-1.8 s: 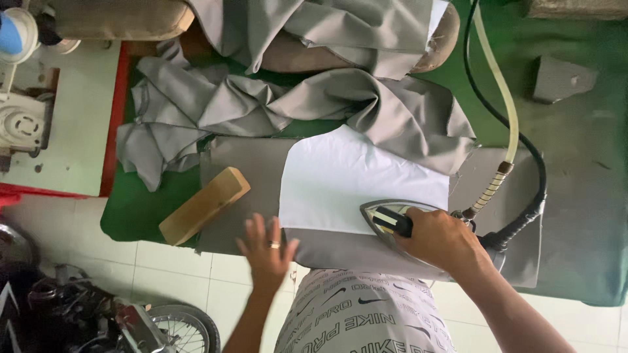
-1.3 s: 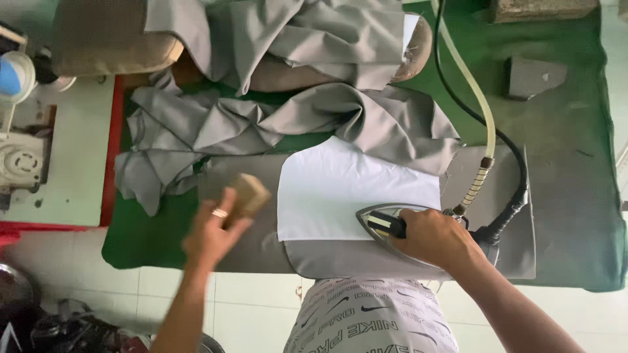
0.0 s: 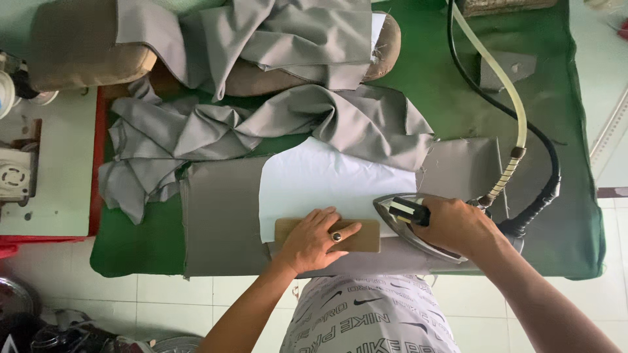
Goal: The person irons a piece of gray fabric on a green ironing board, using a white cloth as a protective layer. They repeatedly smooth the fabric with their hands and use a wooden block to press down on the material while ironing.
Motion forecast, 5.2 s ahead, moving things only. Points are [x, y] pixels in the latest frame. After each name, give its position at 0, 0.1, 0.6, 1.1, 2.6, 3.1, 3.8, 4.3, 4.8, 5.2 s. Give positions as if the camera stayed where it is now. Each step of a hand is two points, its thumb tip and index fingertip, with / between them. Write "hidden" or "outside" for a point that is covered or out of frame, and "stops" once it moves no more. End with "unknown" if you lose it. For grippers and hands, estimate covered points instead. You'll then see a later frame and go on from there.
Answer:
steam iron with black handle: [433, 226] [433, 226] [393, 229] [356, 225] [362, 229] [373, 230] [375, 216] [372, 229] [325, 234] [296, 239]
wooden block: [327, 235] [318, 236] [243, 228] [232, 229] stops
left hand: [347, 255]/[359, 230] [338, 256]/[348, 232] [268, 233]/[262, 217] [255, 230]/[243, 216] [312, 249]/[283, 225] [310, 261]/[282, 237] [324, 259]/[303, 232] [330, 263]/[309, 233] [287, 261]/[270, 240] [251, 272]/[245, 249]
right hand: [415, 235]/[425, 225] [418, 236]/[425, 227] [376, 252]/[378, 239] [336, 244]/[344, 236] [335, 254]/[359, 235] [353, 257]/[383, 240] [355, 239]/[378, 220] [350, 259]/[380, 241] [291, 261]/[324, 247] [262, 266]/[291, 248]

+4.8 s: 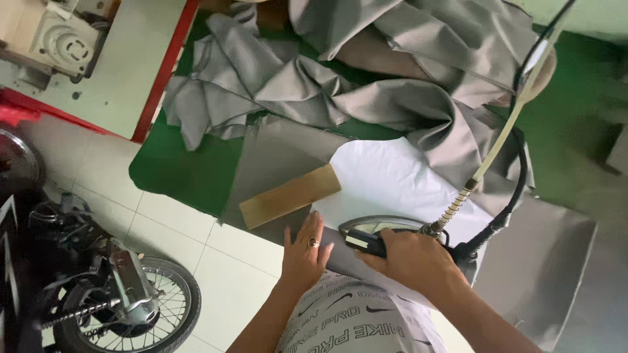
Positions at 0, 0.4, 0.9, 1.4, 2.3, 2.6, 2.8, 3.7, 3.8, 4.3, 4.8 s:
steam iron with black handle: [400, 247] [365, 239] [380, 248] [450, 275] [518, 304] [535, 318] [542, 323] [488, 269] [481, 256] [473, 247] [455, 238]
wooden block: [289, 196] [289, 196] [293, 194] [334, 217] [407, 252] [423, 261] [423, 262] [288, 201] [268, 187] [252, 177] [252, 177]
left hand: [330, 249]/[322, 222] [296, 247]/[298, 222] [320, 213]/[321, 176] [357, 240]/[370, 208] [435, 291]/[464, 268] [453, 295]/[479, 268] [454, 296]/[478, 267] [326, 221]/[331, 190] [314, 202]/[320, 176] [365, 236]/[356, 195] [365, 237]/[357, 196]
right hand: [357, 260]/[390, 258] [323, 252]/[352, 243] [342, 263]/[366, 249] [413, 278]/[438, 278] [497, 287]/[520, 303] [515, 297]/[533, 322] [522, 300]/[541, 329] [456, 270]/[476, 269] [456, 260]/[469, 257] [453, 260]/[461, 249] [432, 240]/[444, 233]

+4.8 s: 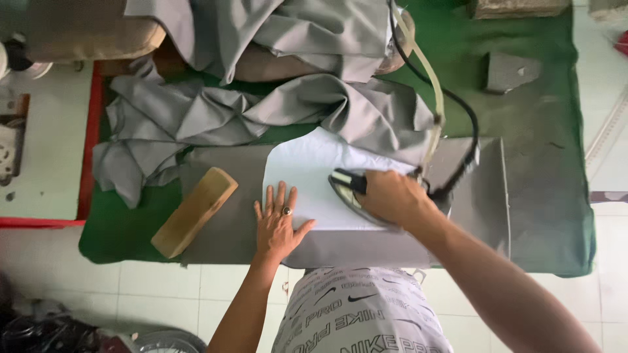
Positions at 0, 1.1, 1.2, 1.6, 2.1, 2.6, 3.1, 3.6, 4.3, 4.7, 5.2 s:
steam iron with black handle: [381, 197] [365, 176] [357, 169] [314, 158] [286, 179] [387, 185] [393, 192] [363, 214] [347, 220] [354, 220] [368, 216]
left hand: [315, 227]/[295, 193] [314, 175]/[297, 152] [305, 175]/[286, 153] [284, 174]/[267, 155] [267, 211]/[248, 195] [307, 196]/[287, 174] [308, 206]/[290, 180] [303, 241]/[275, 214] [297, 241]/[271, 217] stops
right hand: [361, 205]/[372, 197] [335, 163]/[372, 170] [322, 154]/[356, 165] [278, 151]/[308, 145] [251, 187]/[273, 179] [368, 189]/[380, 173] [381, 211]/[384, 201] [350, 233]/[355, 229] [330, 237]/[339, 232] [339, 238]/[344, 230] [356, 229]/[359, 222]

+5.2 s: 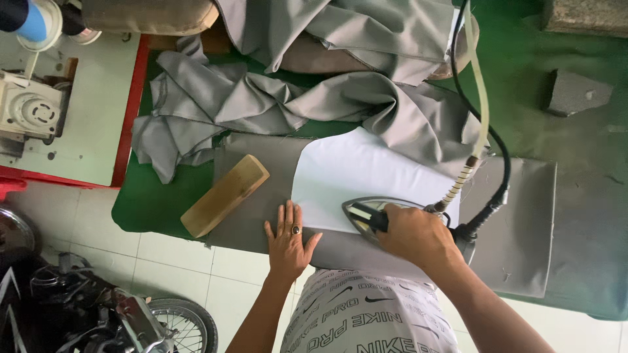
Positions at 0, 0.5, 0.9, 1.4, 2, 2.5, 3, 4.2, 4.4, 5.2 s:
steam iron with black handle: [402, 227] [414, 227] [421, 225] [426, 224] [442, 215] [435, 215] [421, 211] [433, 212] [436, 212] [424, 233]
left hand: [321, 239]/[299, 212] [320, 239]/[299, 212] [320, 238]/[299, 212] [370, 224]/[355, 190] [368, 225]/[355, 191] [355, 225]/[343, 192] [343, 222]/[329, 192] [343, 222]/[329, 192] [342, 221]/[329, 192] [345, 248]/[329, 216]
right hand: [388, 239]/[391, 232] [398, 229]/[412, 214] [410, 223]/[429, 213] [415, 220]/[433, 209] [431, 221]/[434, 213] [421, 234]/[422, 219] [405, 230]/[412, 218] [421, 222]/[424, 215] [424, 232]/[427, 227] [406, 254]/[424, 245]

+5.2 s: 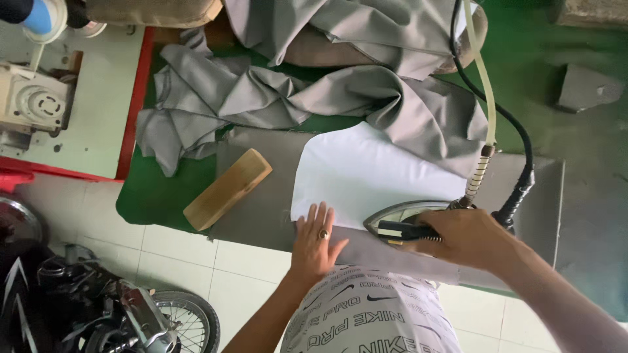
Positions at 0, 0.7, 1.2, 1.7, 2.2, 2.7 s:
steam iron with black handle: [428, 229] [389, 226] [374, 226] [378, 226] [436, 231] [450, 234]
left hand: [347, 243]/[331, 211] [331, 246]/[310, 218] [326, 243]/[307, 216] [322, 216]/[315, 190] [352, 230]/[327, 196] [353, 229]/[328, 195]
right hand: [409, 250]/[428, 242] [362, 245]/[387, 245] [338, 242]/[366, 241] [341, 237]/[370, 238] [413, 239]/[441, 250] [432, 234]/[458, 251]

